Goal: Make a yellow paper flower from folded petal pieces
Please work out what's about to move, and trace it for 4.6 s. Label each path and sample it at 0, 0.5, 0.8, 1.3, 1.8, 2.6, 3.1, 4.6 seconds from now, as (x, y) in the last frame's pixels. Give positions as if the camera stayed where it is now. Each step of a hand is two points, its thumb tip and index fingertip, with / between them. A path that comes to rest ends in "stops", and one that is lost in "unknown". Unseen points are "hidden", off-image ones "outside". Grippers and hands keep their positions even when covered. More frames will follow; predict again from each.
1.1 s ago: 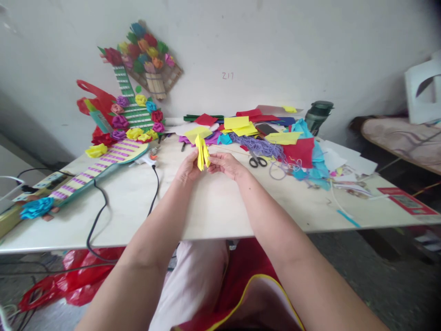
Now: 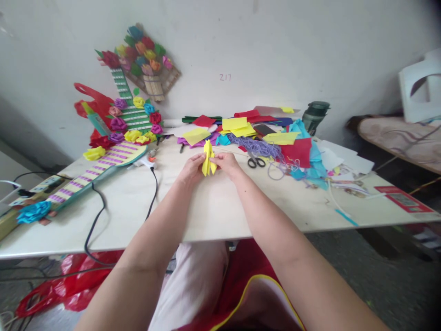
right hand: (206, 158)/(212, 161) (210, 154)/(214, 157) (207, 156)/(209, 157) (205, 157)/(208, 158) (205, 158)/(208, 159) (208, 160)/(213, 152) (208, 161)/(213, 161) (212, 152)/(214, 155)

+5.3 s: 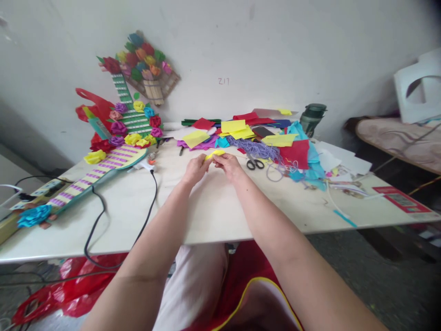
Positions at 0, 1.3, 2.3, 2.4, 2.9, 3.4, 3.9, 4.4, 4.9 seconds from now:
bundle of folded yellow paper petals: (209, 156) (216, 156) (213, 160) (213, 160) (211, 164) (211, 163) (211, 161) (214, 159) (215, 165)
left hand: (213, 159)/(209, 167) (214, 161)/(210, 162) (212, 169)/(205, 175) (209, 174)/(206, 173) (214, 158)/(214, 163) (214, 159)/(211, 163) (218, 161)/(212, 163) (216, 160)/(211, 165) (218, 162)/(215, 168)
right hand: (212, 156)/(214, 158) (222, 144)/(220, 148) (219, 152)/(221, 153) (220, 151)/(223, 153) (215, 154)/(217, 155) (214, 155)/(217, 158) (213, 154)/(216, 157) (216, 153)/(219, 156) (217, 153)/(224, 160)

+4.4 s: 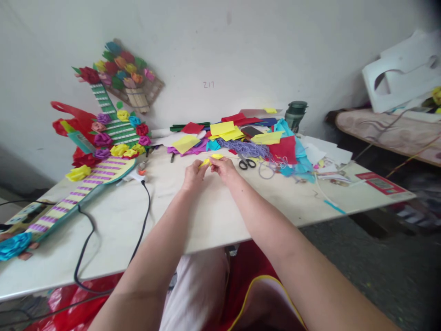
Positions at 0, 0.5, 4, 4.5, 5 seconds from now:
bundle of folded yellow paper petals: (206, 163) (208, 169) (207, 154) stops
left hand: (208, 164)/(204, 170) (211, 166)/(208, 172) (208, 152)/(209, 154) stops
right hand: (207, 157)/(211, 160) (209, 157)/(217, 163) (245, 164)/(246, 159) (249, 166)/(250, 165) (242, 166)/(245, 167)

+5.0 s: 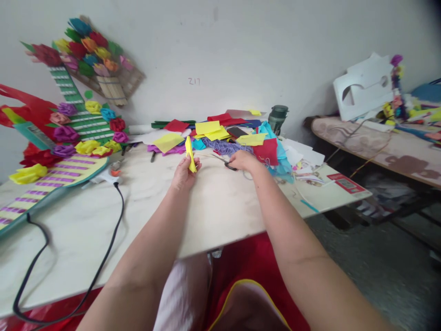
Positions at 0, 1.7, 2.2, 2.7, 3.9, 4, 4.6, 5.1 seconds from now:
black-handled scissors: (227, 163) (211, 160) stops
strand of purple yarn: hidden hidden (231, 151) (223, 136) (213, 147) (202, 152) (201, 160) (202, 160)
right hand: (226, 167)/(229, 168) (222, 158)/(222, 155) (230, 148)/(229, 149) (223, 126)/(225, 129) (209, 143)/(212, 145) (202, 159)/(205, 158) (204, 161)/(201, 157) (205, 158)/(209, 164)

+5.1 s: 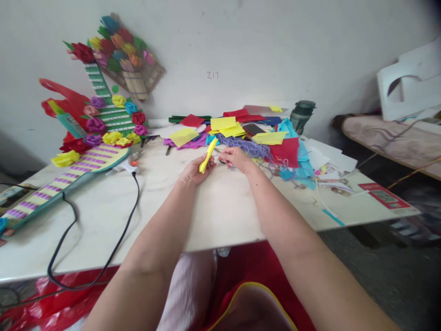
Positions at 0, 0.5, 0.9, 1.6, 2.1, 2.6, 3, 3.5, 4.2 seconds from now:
bundle of folded yellow paper petals: (208, 155) (208, 155) (212, 159) (213, 159) (213, 159) (213, 159) (213, 159) (211, 159) (214, 163)
left hand: (208, 156)/(211, 155) (207, 154)/(212, 153) (211, 157)/(215, 158) (212, 158)/(217, 160) (212, 159)/(216, 160) (212, 159)/(215, 162) (213, 160)/(214, 163) (212, 158)/(211, 161) (219, 163)/(213, 169)

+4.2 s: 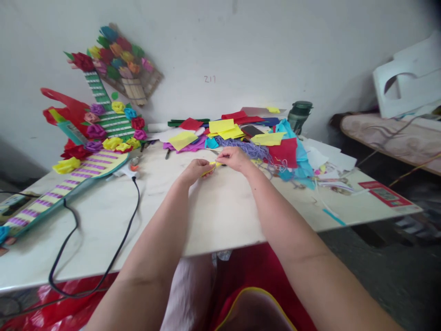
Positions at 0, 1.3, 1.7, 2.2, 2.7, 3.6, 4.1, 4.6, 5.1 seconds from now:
bundle of folded yellow paper petals: (213, 165) (217, 173) (220, 175) (214, 158) stops
strand of purple yarn: (215, 164) (217, 170) (220, 172) (217, 166) stops
left hand: (218, 165)/(212, 172) (218, 175)/(215, 177) (220, 177)/(219, 177) (212, 160)/(212, 161) (213, 160)/(212, 162) (212, 160)/(214, 158) (213, 160)/(216, 159) (213, 160)/(215, 160) (216, 160)/(214, 162)
right hand: (217, 160)/(217, 162) (217, 165)/(220, 167) (220, 169)/(222, 168) (217, 157)/(217, 158) (217, 160)/(219, 159) (213, 155)/(216, 155) (214, 155)/(218, 155) (214, 157)/(218, 155) (217, 155)/(215, 153)

